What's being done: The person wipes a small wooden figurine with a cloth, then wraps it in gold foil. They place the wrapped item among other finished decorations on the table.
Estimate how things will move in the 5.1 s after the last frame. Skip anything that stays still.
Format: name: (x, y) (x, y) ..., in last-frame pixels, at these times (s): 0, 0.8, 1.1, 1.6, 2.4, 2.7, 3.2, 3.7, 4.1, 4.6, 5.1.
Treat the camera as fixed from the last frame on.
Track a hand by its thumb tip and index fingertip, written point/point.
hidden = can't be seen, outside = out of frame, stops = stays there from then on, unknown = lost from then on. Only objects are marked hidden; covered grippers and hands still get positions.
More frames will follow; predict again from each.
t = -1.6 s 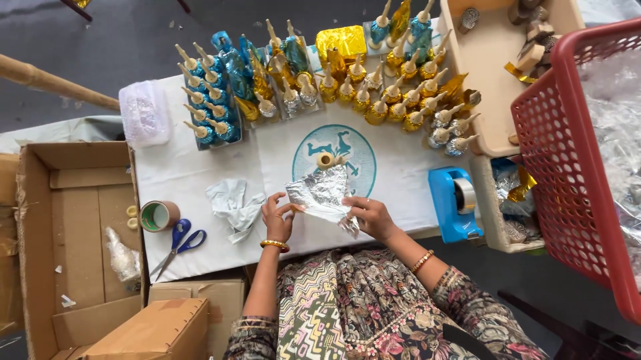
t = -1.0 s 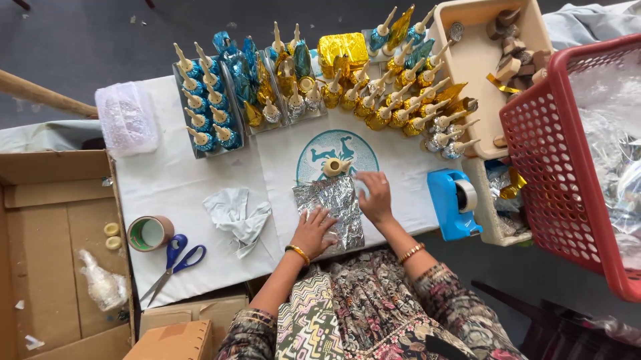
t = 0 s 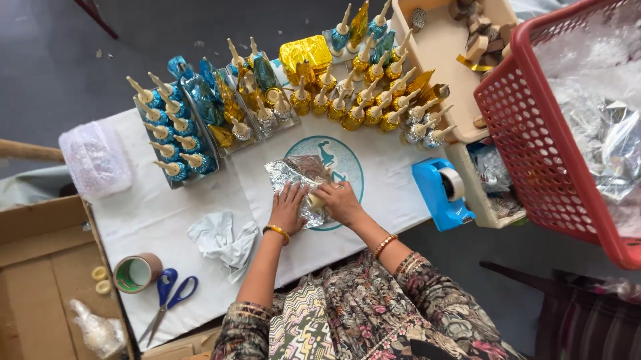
gold and silver foil sheet: (298, 184) (316, 195) (317, 199) (320, 197) (321, 194) (322, 195) (313, 174) (309, 169) (311, 160) (314, 163) (309, 166)
rounded wooden figurine body: (317, 200) (320, 194) (320, 194) hidden hidden hidden (323, 172) stops
tapered wooden spire: hidden (335, 167) (351, 168) (378, 169) stops
left hand: (306, 221)/(307, 185) (305, 167)/(305, 144) (311, 168)/(312, 165) (318, 178)/(318, 176) (314, 184)/(325, 169) (314, 182)/(324, 161) (317, 181)/(320, 180) (317, 185)/(322, 178) (327, 196)/(322, 181) (317, 179)/(317, 178) (320, 186)/(320, 180)
right hand: (323, 205)/(313, 191) (334, 164)/(332, 161) (368, 165)/(371, 163) (324, 194)/(325, 181) (331, 218)/(331, 209) (332, 201)/(329, 199) (327, 212)/(327, 208) (330, 213)/(328, 207) (327, 186)/(329, 181) (326, 191)/(327, 167) (330, 170)/(327, 162)

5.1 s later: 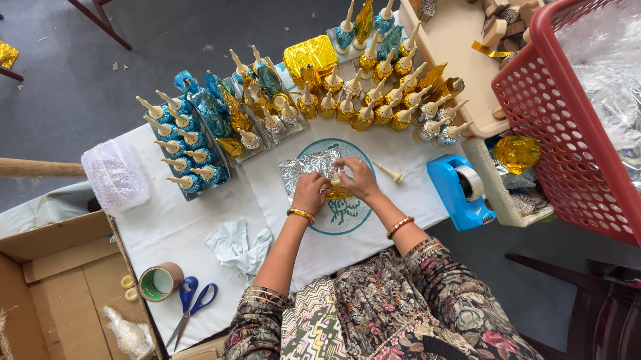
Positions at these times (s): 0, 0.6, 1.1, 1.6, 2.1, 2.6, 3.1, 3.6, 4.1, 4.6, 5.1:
rounded wooden figurine body: (332, 181) (329, 196) (326, 200) (322, 194) (329, 192) hidden hidden hidden hidden hidden hidden
left hand: (329, 191)/(329, 185) (320, 195)/(321, 195) (317, 201)/(321, 195) (321, 216)/(325, 212) (326, 197)/(325, 194) (322, 189)/(323, 184) (323, 205)/(327, 192) (320, 198)/(325, 188) (320, 195)/(325, 186) (318, 195)/(324, 179) (316, 187)/(320, 165)
right hand: (337, 175)/(334, 167) (341, 169)/(328, 158) (335, 196)/(326, 190) (331, 194)/(329, 188) (330, 197)/(329, 185) (327, 195)/(329, 190) (328, 192)/(327, 187) (336, 172)/(324, 159) (335, 178)/(332, 163) (338, 179)/(334, 171) (317, 196)/(314, 184)

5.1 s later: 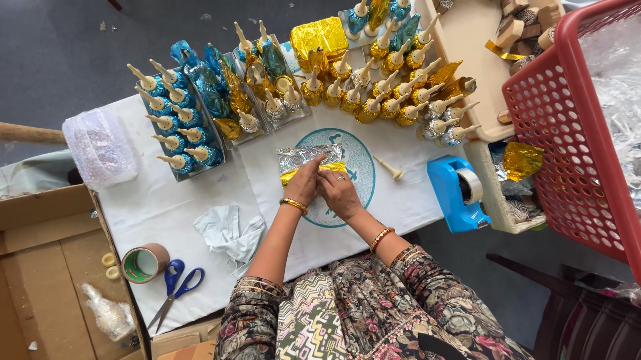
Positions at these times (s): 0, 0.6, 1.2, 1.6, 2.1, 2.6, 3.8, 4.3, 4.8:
gold and silver foil sheet: (312, 162) (321, 161) (322, 163) (319, 171) (318, 171) (318, 173) (320, 177) (319, 177) (316, 173)
left hand: (317, 178)/(323, 156) (305, 159)/(316, 146) (316, 161)/(316, 159) (316, 164)/(316, 165) (317, 175)/(315, 173) (317, 175)/(316, 156) (319, 176)/(317, 174) (317, 180)/(317, 171) (313, 178)/(313, 167)
right hand: (318, 187)/(316, 175) (319, 183)/(316, 167) (319, 183)/(315, 165) (319, 180)/(319, 167) (318, 185)/(318, 158) (320, 183)/(320, 170) stops

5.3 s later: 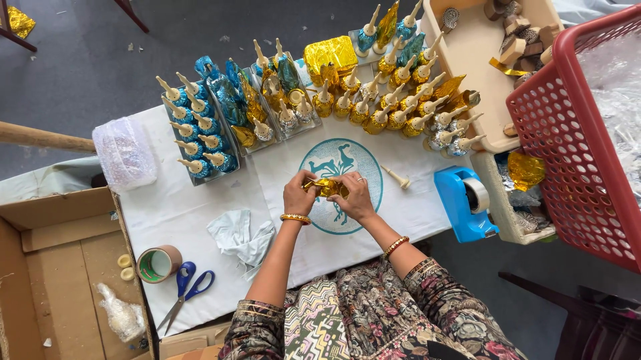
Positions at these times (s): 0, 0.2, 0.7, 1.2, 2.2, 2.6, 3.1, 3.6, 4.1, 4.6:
gold and silver foil sheet: (327, 187) (331, 189) (337, 195) (335, 198) (335, 203) (330, 207) (331, 205) (337, 191) (339, 194) (339, 199)
rounded wooden figurine body: (327, 187) (331, 189) (337, 195) (335, 198) (335, 203) (330, 207) (331, 205) (338, 188) (340, 190) (340, 195)
left hand: (314, 186)/(314, 179) (319, 189)/(317, 185) (328, 194)/(325, 190) (326, 196)/(321, 195) (326, 200)/(329, 195) (328, 205)/(323, 200) (327, 201)/(324, 197) (336, 207)/(329, 185) (329, 205)/(325, 195) (329, 208)/(326, 199)
right hand: (326, 199)/(331, 180) (328, 201)/(332, 181) (333, 207)/(336, 187) (334, 209)/(337, 189) (337, 216)/(336, 194) (333, 221)/(330, 197) (333, 219)/(332, 195) (344, 197)/(340, 185) (349, 196)/(341, 183) (353, 199)/(337, 185)

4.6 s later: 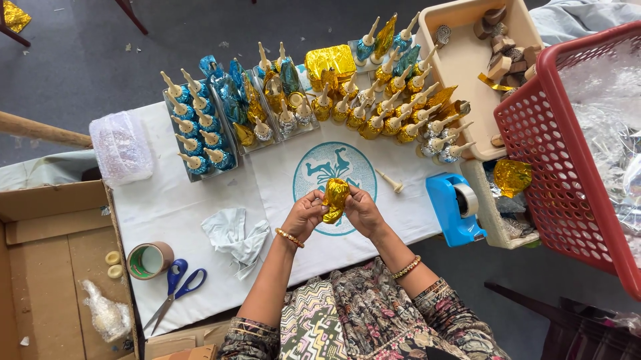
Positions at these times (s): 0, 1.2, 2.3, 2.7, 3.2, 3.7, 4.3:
gold and silver foil sheet: (335, 198) (337, 191) (342, 184) (344, 181) (332, 176) (333, 181) (336, 176)
rounded wooden figurine body: (337, 194) (337, 190) (342, 187) (344, 185) (332, 178) stops
left hand: (325, 206)/(323, 197) (328, 201)/(327, 192) (334, 193)/(331, 192) (339, 201)/(338, 195) (336, 189)/(333, 185) (335, 196)/(335, 187) (330, 189)/(329, 184)
right hand: (349, 197)/(334, 185) (341, 197)/(339, 192) (345, 190)/(340, 183) (348, 190)/(347, 186) (346, 190)/(346, 181) (342, 194)/(353, 178) (339, 192)/(347, 181)

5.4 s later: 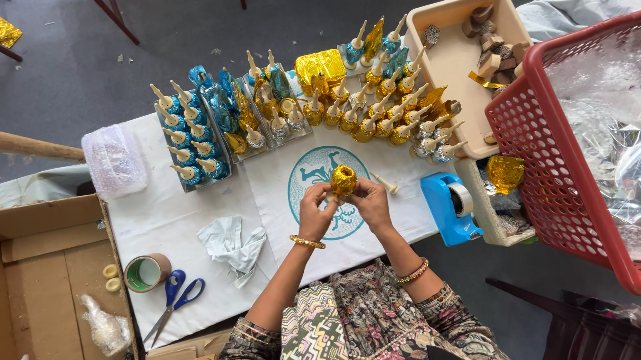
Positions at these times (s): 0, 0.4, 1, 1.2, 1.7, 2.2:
gold and silver foil sheet: (344, 181) (336, 183) (333, 193) (331, 196) (324, 187) (321, 188)
rounded wooden figurine body: (342, 184) (336, 185) (335, 196) (333, 198) (324, 188) (321, 189)
left hand: (337, 199)/(337, 189) (340, 197)/(337, 189) (341, 209)/(341, 194) (340, 206)/(338, 192) (330, 197)/(327, 187) (328, 197)/(320, 187)
right hand: (341, 196)/(343, 192) (343, 196)/(344, 189) (345, 191)/(346, 188) (343, 190)/(346, 188) (335, 204)/(335, 185) (329, 200)/(337, 179)

